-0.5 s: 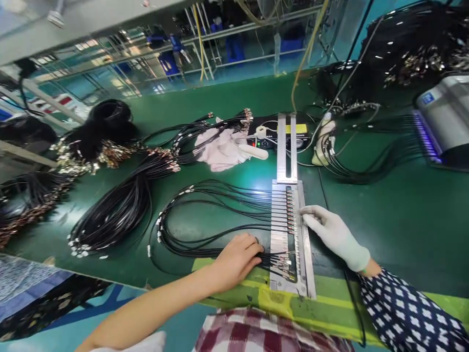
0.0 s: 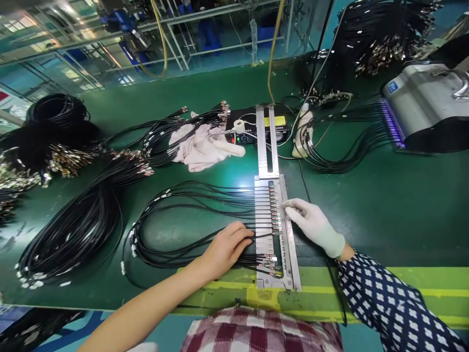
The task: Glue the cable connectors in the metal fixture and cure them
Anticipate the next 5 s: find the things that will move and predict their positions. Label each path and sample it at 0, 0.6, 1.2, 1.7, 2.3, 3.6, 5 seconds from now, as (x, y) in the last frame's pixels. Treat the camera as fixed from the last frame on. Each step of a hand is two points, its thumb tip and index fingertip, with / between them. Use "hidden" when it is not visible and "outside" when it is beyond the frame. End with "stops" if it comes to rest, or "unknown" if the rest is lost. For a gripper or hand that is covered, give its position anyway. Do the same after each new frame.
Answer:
left hand: (248, 241)/(254, 238) (242, 237)/(262, 230) (246, 236)/(263, 230) (245, 237)/(259, 232) (246, 255)/(248, 255) (252, 242)/(263, 237) (258, 244)/(269, 243)
right hand: (286, 208)/(282, 208) (287, 209)/(281, 210) (287, 209)/(281, 209) (287, 209)/(281, 209) (290, 217)/(285, 217) (289, 215)/(284, 217) (291, 223)/(287, 225)

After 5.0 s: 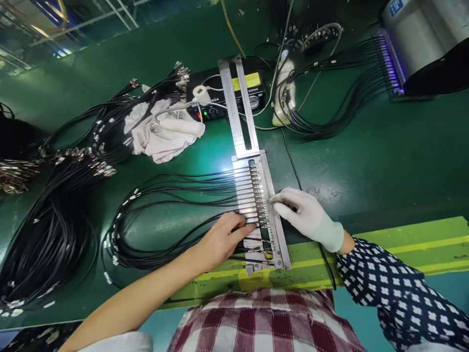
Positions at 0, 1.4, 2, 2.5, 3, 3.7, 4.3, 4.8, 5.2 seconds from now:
left hand: (242, 232)/(255, 228) (235, 243)/(252, 234) (234, 245)/(250, 234) (238, 254)/(242, 250) (232, 249)/(238, 247) (237, 248)/(251, 239) (240, 249)/(253, 240) (236, 248)/(250, 240) (238, 259)/(245, 250)
right hand: (276, 204)/(272, 206) (277, 204)/(271, 206) (276, 202)/(270, 205) (280, 216)/(276, 219) (280, 215)/(275, 217) (279, 215)/(275, 216) (278, 215)/(274, 216) (278, 215)/(275, 217) (280, 219)/(276, 221)

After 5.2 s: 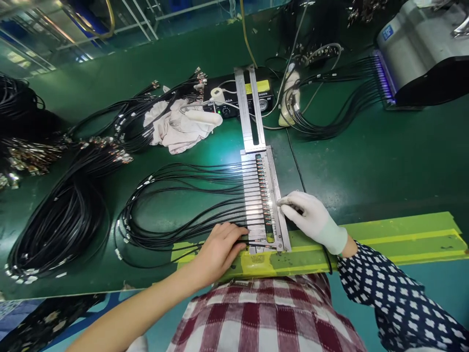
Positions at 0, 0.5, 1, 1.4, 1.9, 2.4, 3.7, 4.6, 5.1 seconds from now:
looped black cables with metal connectors: (182, 208) (184, 209) (188, 208) (186, 209) (185, 210) (186, 207) (164, 202) stops
bunch of black cables with white tags: (332, 113) (332, 113) (332, 113) (332, 113) (332, 113) (332, 113) (332, 113) (401, 101) (394, 102)
plastic-wrapped cardboard tube: (289, 100) (289, 100) (289, 100) (289, 100) (289, 100) (289, 100) (289, 100) (289, 100) (305, 106)
glue syringe with green cap: hidden hidden hidden hidden hidden hidden hidden (309, 48) (358, 11)
left hand: (243, 240)/(249, 234) (249, 234)/(258, 231) (253, 234)/(264, 231) (245, 242)/(259, 231) (236, 243)/(253, 236) (241, 242)/(257, 234) (236, 247)/(253, 236) (284, 136)/(286, 128) (306, 119)/(296, 104)
right hand: (283, 204)/(279, 207) (283, 205)/(279, 208) (283, 205)/(279, 208) (284, 205)/(280, 207) (283, 205)/(280, 208) (283, 205)/(279, 207) (281, 206)/(279, 209) (428, 100)/(406, 104) (424, 108)/(407, 109)

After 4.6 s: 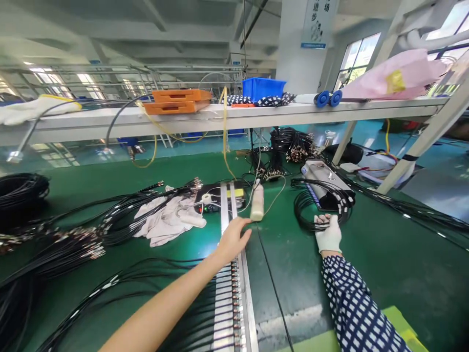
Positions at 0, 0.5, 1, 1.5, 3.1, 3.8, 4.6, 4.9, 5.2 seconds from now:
bunch of black cables with white tags: (321, 205) (320, 204) (276, 202) (265, 210) stops
plastic-wrapped cardboard tube: (257, 202) (263, 209) (193, 252) (313, 288) (274, 202) stops
glue syringe with green cap: (258, 183) (274, 176) (218, 145) (349, 262) hidden (248, 235) (244, 233) stops
left hand: (250, 231)/(251, 224) (263, 219)/(257, 208) (180, 305)/(171, 254) (279, 343)/(286, 288) (211, 252)/(213, 248) (221, 251)/(219, 245) stops
right hand: (331, 208)/(323, 209) (334, 211)/(326, 210) (295, 215)/(298, 201) (361, 250)/(320, 232) unknown

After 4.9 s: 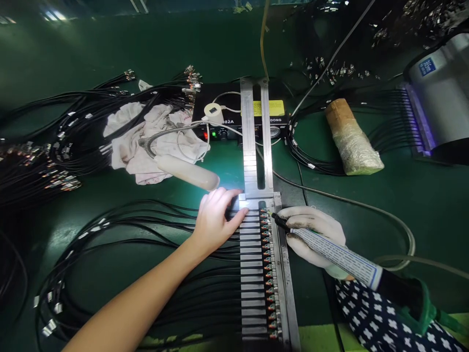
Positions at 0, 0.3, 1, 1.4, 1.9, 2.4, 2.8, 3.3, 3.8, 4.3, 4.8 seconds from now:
glue syringe with green cap: (350, 260) (351, 261) (350, 258) (349, 255) (354, 263) (354, 262) (353, 260) (368, 272) (356, 281) (357, 284) (359, 284)
right hand: (286, 234)/(287, 227) (288, 235)/(289, 229) (288, 232)/(288, 227) (286, 229)/(288, 224) (290, 235)/(291, 231) (289, 236)/(290, 233) (289, 234)/(289, 231) (296, 240)/(296, 234) (286, 249)/(289, 241) (285, 251)/(289, 242) (288, 253)/(290, 244)

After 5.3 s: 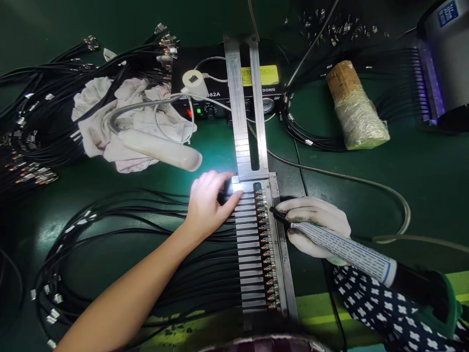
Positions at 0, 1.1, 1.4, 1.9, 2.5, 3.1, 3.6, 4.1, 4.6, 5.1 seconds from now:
glue syringe with green cap: (358, 255) (357, 267) (360, 270) (361, 270) (358, 263) (362, 282) (362, 280) (366, 283) (364, 281) (378, 296)
right hand: (285, 230)/(287, 221) (286, 237)/(288, 229) (286, 240)/(288, 230) (287, 239)/(288, 230) (285, 238)/(289, 227) (286, 247)/(289, 238) (287, 246)/(289, 238) (287, 250)/(290, 240) (287, 247)/(289, 238) (294, 253)/(297, 244)

